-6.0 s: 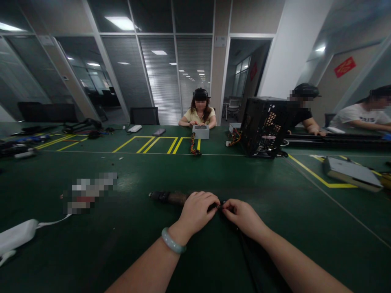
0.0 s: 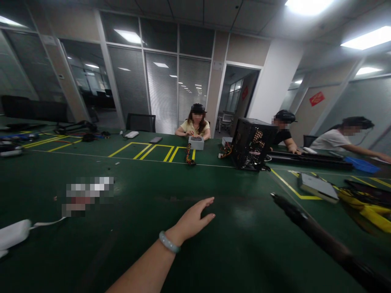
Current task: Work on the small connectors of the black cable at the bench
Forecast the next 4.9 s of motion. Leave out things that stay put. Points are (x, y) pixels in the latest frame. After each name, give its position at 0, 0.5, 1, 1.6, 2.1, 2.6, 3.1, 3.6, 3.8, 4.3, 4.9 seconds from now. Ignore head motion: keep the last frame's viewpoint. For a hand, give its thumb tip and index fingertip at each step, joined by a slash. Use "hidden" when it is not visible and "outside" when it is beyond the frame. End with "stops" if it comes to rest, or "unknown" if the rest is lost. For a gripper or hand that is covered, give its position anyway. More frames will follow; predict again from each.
black cylindrical electric tool with attached cable: hidden (194, 203) (188, 207) (189, 204) (192, 199) (189, 205) (188, 204) (189, 205) (186, 204) stops
left hand: (212, 214)/(213, 199) (175, 185)/(177, 189) unknown

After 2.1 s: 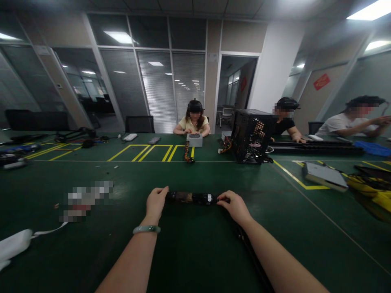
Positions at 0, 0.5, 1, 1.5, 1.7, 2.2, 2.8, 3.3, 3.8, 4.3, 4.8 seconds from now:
black cylindrical electric tool with attached cable: (190, 198) (187, 204) (185, 204) (185, 205) (182, 204) stops
left hand: (168, 187)/(165, 192) (165, 189)/(164, 198) (210, 214)/(210, 201) (210, 213)/(214, 211) (207, 213)/(210, 210) stops
right hand: (219, 202)/(218, 200) (218, 209)/(216, 205) (243, 245)/(237, 235) (221, 226)/(222, 230) (218, 224)/(219, 229) (215, 213)/(217, 209) (218, 214)/(216, 215) (217, 215)/(215, 211) (215, 214)/(215, 217) (218, 213)/(217, 215) (218, 212)/(217, 215)

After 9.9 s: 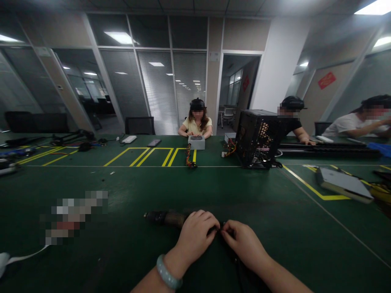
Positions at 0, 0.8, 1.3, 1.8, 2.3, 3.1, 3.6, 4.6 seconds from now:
left hand: (215, 229)/(219, 229) (214, 231)/(219, 229) (213, 231)/(219, 228) (215, 232)/(219, 228) (214, 231)/(217, 228) (217, 232)/(218, 230) (220, 237)/(222, 226) (120, 199)/(109, 197)

